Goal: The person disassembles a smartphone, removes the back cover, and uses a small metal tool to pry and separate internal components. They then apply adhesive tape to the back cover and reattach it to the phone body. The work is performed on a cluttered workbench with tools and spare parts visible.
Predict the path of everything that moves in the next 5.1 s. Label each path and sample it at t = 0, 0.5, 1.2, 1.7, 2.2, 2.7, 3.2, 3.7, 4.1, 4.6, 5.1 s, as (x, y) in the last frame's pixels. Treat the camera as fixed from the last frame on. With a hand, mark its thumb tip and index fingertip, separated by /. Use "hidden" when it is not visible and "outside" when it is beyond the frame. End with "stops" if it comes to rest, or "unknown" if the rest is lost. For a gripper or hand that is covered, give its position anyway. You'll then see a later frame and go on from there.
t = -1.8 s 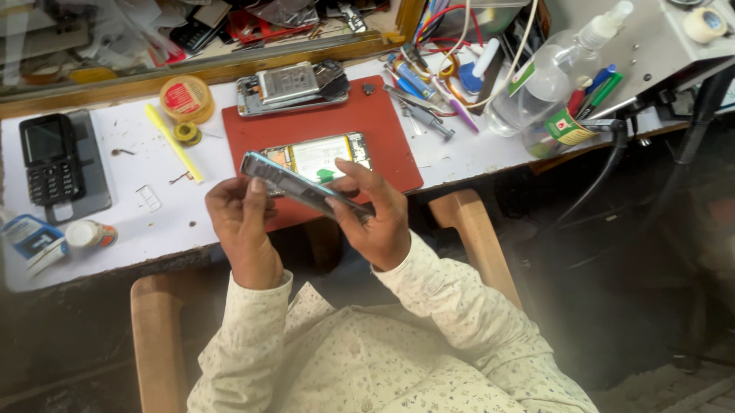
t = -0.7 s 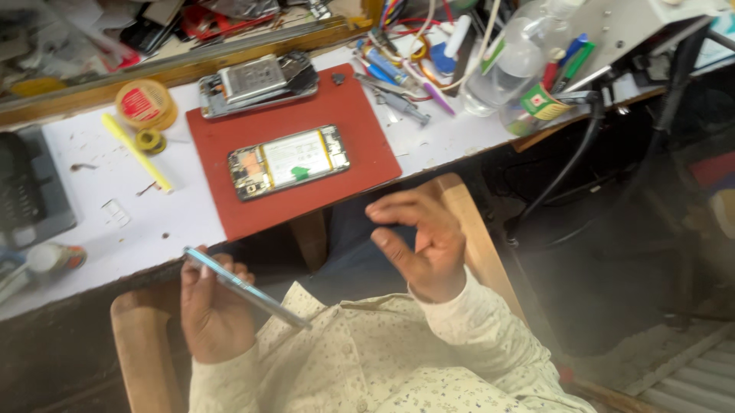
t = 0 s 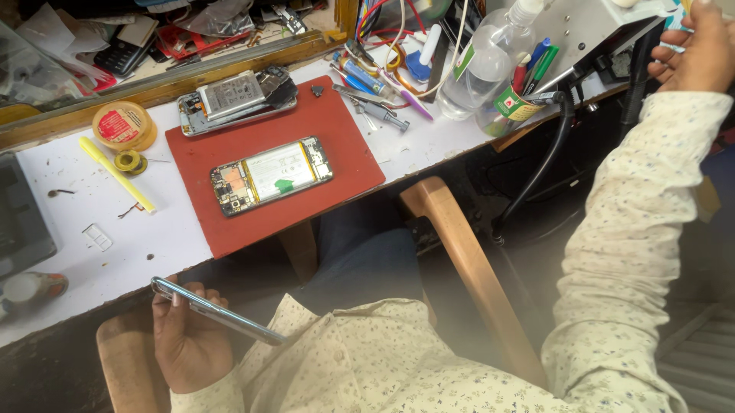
iridescent blue phone back cover: (218, 311) (224, 309) (244, 304) (244, 301) (286, 234) (270, 229) stops
left hand: (176, 300)/(171, 284) (184, 296)/(176, 281) (205, 284)/(199, 270) (204, 282)/(199, 271) (250, 219)/(228, 202) (239, 219)/(227, 207) (245, 220)/(227, 206) (247, 222)/(227, 207) (249, 226)/(229, 213) (249, 230)/(226, 224) (251, 231)/(230, 233)
right hand: outside/(693, 1) outside/(662, 5) (619, 0)/(632, 23) outside/(631, 14) (450, 161)/(448, 165) (299, 222)/(300, 217) (299, 223)/(305, 218) (300, 222)/(307, 218) (297, 223)/(308, 220) (296, 226)/(307, 222) (295, 228)/(309, 229)

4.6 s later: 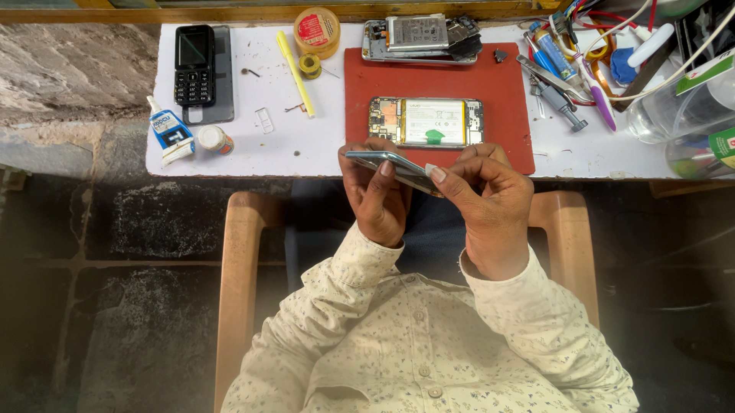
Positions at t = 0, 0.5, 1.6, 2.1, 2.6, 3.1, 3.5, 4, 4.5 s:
iridescent blue phone back cover: (405, 171) (408, 172) (408, 177) (409, 177) (414, 174) (413, 173) (417, 174) stops
small strip of clear tape: (430, 170) (432, 170) (436, 174) (428, 173) (422, 164) (432, 154) stops
left hand: (390, 164)/(371, 151) (392, 166)/(372, 160) (397, 172)/(367, 168) (386, 165)/(367, 155) (380, 157)/(369, 144) (382, 154)/(374, 145) (386, 153)/(380, 143) stops
right hand: (435, 178)/(446, 180) (433, 180)/(446, 186) (437, 186)/(449, 186) (457, 173)/(459, 177) (441, 194)/(451, 171) (450, 167)/(452, 154) (453, 168)/(454, 158) (462, 173)/(455, 164) (466, 174)/(456, 163)

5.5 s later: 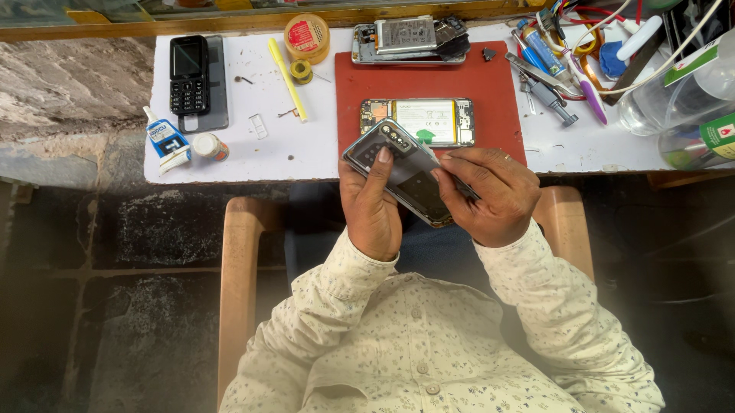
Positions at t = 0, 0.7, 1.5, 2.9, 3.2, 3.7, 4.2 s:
iridescent blue phone back cover: (409, 173) (445, 190) (453, 202) stops
left hand: (381, 153)/(373, 143) (406, 167)/(377, 117) (427, 167)/(423, 165) (420, 167)/(423, 167) (418, 178)/(424, 168) (421, 174)/(421, 166) (426, 172)/(421, 166)
right hand: (438, 166)/(444, 157) (457, 161)/(450, 151) (458, 171)/(449, 163) stops

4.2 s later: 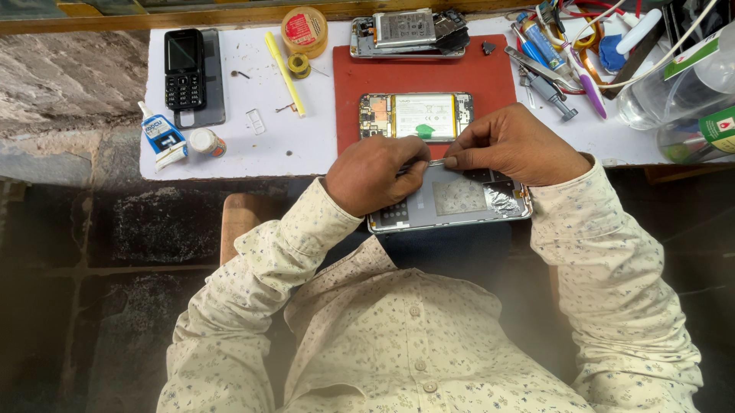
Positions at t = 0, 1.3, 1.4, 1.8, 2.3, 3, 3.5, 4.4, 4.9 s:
left hand: (426, 166)/(421, 161) (424, 166)/(422, 157) (423, 166)/(423, 156) (423, 169)/(418, 161) (423, 169)/(415, 166) (417, 165)/(420, 165) (425, 170)/(425, 164) (423, 170)/(423, 168) (424, 148)/(426, 150)

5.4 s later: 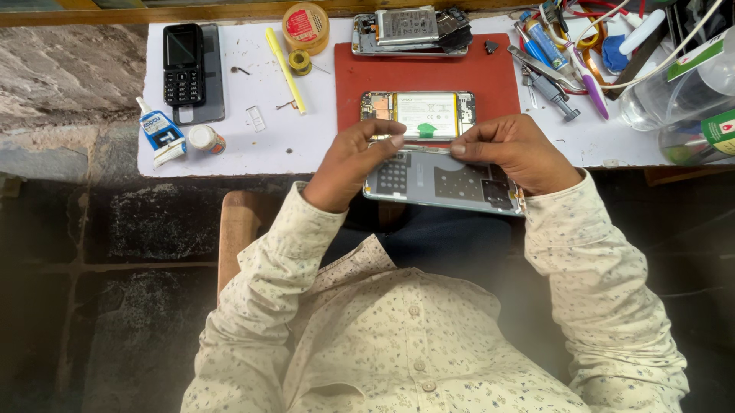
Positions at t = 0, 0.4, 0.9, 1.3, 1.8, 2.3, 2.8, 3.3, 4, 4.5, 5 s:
iridescent blue phone back cover: (443, 179) (444, 167) (445, 170) (444, 167) (444, 166) (488, 99) (512, 109) (519, 105) (513, 111) stops
left hand: (392, 138)/(402, 134) (403, 133)/(416, 131) (406, 133)/(420, 131) (393, 127)/(414, 125) (390, 131)/(412, 127) (414, 116)/(430, 99) (445, 111)/(450, 104) (464, 112)/(470, 110) (467, 116)/(470, 112) (466, 115)/(470, 114) (458, 114)/(463, 112)
right hand: (458, 150)/(452, 148) (452, 133)/(447, 132) (448, 140)/(445, 139) (454, 141)/(445, 136) (459, 146)/(449, 143) (559, 109)/(506, 87) (491, 137)/(481, 123) (512, 139)/(500, 126) (505, 148)/(495, 145) (501, 152)/(495, 153) (504, 149)/(489, 140)

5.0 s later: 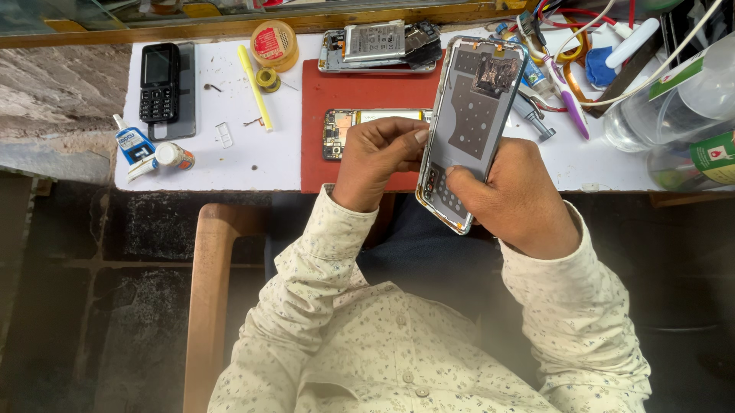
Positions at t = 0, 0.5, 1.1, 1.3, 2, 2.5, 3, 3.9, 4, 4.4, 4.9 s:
iridescent blue phone back cover: (471, 131) (465, 133) (423, 105) (429, 104) (428, 127) (475, 77) (454, 92) (445, 112) (450, 113) (444, 110) (444, 110)
left hand: (420, 133)/(428, 129) (421, 135)/(427, 132) (374, 120)/(376, 108) (372, 101)/(373, 82) (390, 117)/(403, 97) (407, 177)/(393, 146) (363, 165)/(355, 130) (308, 147)/(313, 117) (307, 147)/(313, 118) (307, 149)/(314, 118) (357, 173)/(337, 101)
right hand: (459, 172)/(446, 162) (455, 173)/(445, 166) (541, 84)/(508, 81) (580, 83)/(535, 75) (480, 144)/(447, 128) (531, 107)/(506, 82) (483, 147)/(488, 81) (473, 148)/(472, 84) (477, 148)/(472, 91) (515, 115)/(514, 89) (611, 67)/(609, 65)

